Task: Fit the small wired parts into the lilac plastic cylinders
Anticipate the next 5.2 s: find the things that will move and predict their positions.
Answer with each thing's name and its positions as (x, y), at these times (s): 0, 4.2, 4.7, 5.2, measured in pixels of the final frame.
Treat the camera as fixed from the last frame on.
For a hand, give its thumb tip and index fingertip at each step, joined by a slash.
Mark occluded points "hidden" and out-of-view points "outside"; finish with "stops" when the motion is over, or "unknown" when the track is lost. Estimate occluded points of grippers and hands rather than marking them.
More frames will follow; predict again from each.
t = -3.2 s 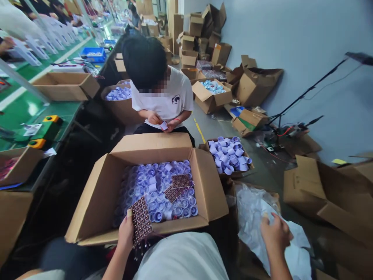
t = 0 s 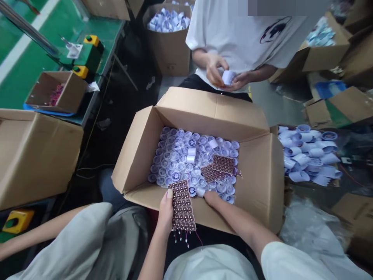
brown circuit board panel with wires: (182, 206) (173, 185) (175, 200) (178, 192)
left hand: (172, 188)/(179, 190) (163, 172)/(168, 171) (167, 184)/(178, 189) (171, 179)/(177, 184)

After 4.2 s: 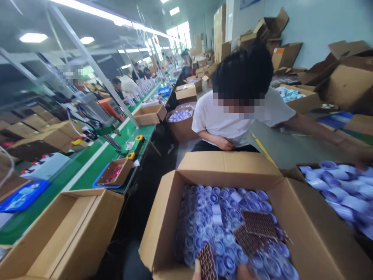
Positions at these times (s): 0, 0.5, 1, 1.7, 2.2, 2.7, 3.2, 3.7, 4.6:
brown circuit board panel with wires: (207, 263) outside (214, 273) (259, 272) (261, 242) outside outside outside (272, 275)
left hand: (192, 239)/(198, 240) (198, 255)/(213, 267) (202, 248)/(210, 258) (233, 251)/(231, 241) (256, 273)/(248, 250) (250, 271)/(236, 255) (256, 263)/(251, 253) (251, 259)/(251, 248) (248, 249)/(245, 240)

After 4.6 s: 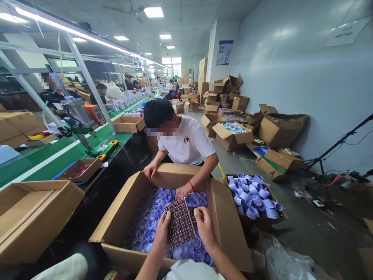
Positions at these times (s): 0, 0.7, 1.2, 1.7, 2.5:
right hand: (194, 209)/(194, 213) (186, 222)/(186, 235) (186, 226)/(188, 238) (187, 237)/(182, 241) (187, 233)/(191, 244)

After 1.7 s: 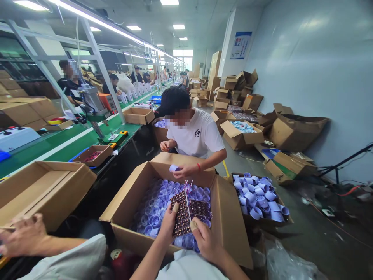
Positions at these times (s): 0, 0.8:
right hand: (192, 225)/(186, 230) (192, 222)/(195, 233)

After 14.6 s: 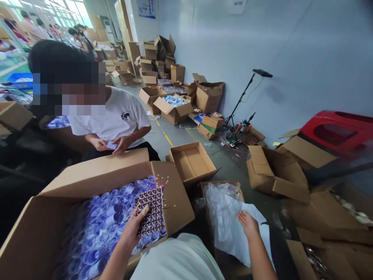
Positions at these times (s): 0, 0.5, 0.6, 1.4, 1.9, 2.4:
brown circuit board panel with wires: (150, 212) (148, 208) (147, 209) (144, 215) (144, 215) (140, 212)
left hand: (152, 208)/(148, 202) (149, 206)/(143, 197) (148, 207)/(143, 198) (144, 213)/(142, 205) (145, 211)/(144, 202) (138, 208)/(139, 200)
right hand: (237, 207)/(241, 211) (167, 203)/(165, 203) (159, 202)/(160, 202) (153, 212)/(157, 206) (153, 211)/(156, 208) (162, 208)/(161, 206)

